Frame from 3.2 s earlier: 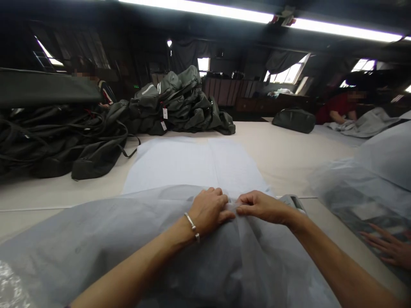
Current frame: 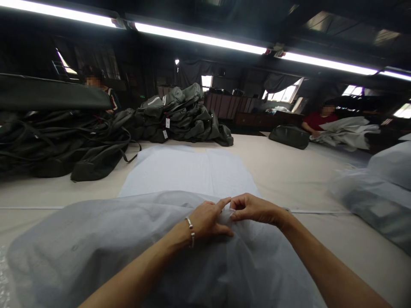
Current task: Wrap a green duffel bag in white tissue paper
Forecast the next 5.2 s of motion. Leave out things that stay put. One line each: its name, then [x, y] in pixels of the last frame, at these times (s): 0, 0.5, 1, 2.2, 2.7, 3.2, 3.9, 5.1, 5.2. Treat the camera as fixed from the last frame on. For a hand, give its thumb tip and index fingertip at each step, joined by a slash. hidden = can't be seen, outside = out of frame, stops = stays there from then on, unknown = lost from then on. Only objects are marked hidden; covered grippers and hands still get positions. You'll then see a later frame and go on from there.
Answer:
green duffel bag wrapped in white tissue paper: [164, 255] [165, 255] [151, 263] [182, 259] [184, 259] [206, 258] [193, 242] [167, 261] [133, 289]
left hand: [232, 235]/[231, 197] [227, 222]/[234, 204] [232, 256]/[233, 227] [234, 251]/[230, 229] [235, 247]/[229, 228] [240, 251]/[231, 230] [242, 254]/[232, 231] [229, 272]/[219, 236] [143, 256]/[143, 223]
right hand: [232, 219]/[236, 216] [229, 216]/[232, 217] [250, 212]/[249, 206] [310, 241]/[306, 245] [321, 262]/[319, 268] unknown

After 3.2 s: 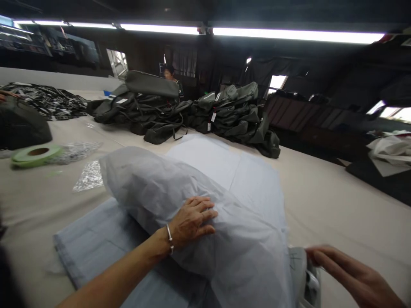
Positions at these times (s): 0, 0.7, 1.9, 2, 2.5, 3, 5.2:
green duffel bag wrapped in white tissue paper: [189, 218] [187, 205] [163, 195] [140, 188] [134, 167] [138, 173] hidden
left hand: [217, 233]/[218, 215] [217, 236]/[219, 216] [193, 225]/[199, 202] [150, 177]/[157, 162] [128, 157]/[131, 171] [131, 172]/[128, 177] unknown

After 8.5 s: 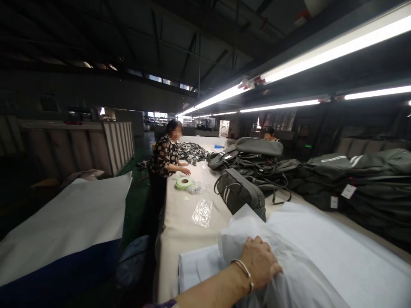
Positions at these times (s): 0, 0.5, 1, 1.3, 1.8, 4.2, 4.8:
green duffel bag wrapped in white tissue paper: [283, 278] outside [274, 282] [263, 251] [264, 249] outside outside
left hand: [287, 272]/[275, 268] [280, 265]/[278, 260] [274, 264]/[274, 260] [269, 257]/[272, 254] [268, 246]/[272, 254] [232, 237]/[229, 242] outside

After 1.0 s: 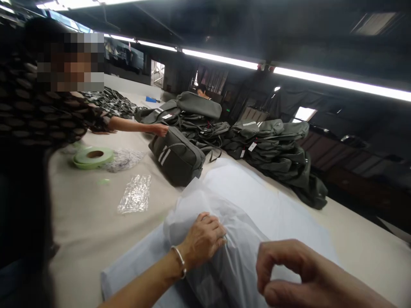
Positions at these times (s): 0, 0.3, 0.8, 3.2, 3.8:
green duffel bag wrapped in white tissue paper: [228, 261] [218, 236] [214, 224] [245, 275] [247, 279]
left hand: [226, 241]/[226, 236] [223, 237]/[225, 233] [220, 225]/[224, 230] [178, 223]/[175, 227] outside
right hand: [249, 280]/[253, 278] [227, 225]/[230, 224] [226, 219]/[230, 207] outside outside

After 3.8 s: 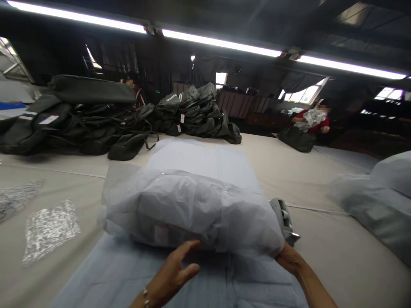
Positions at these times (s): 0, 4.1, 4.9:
green duffel bag wrapped in white tissue paper: [191, 212] [139, 196] [154, 206]
left hand: [195, 263]/[198, 243] [100, 222]/[110, 225] [101, 241]/[98, 245]

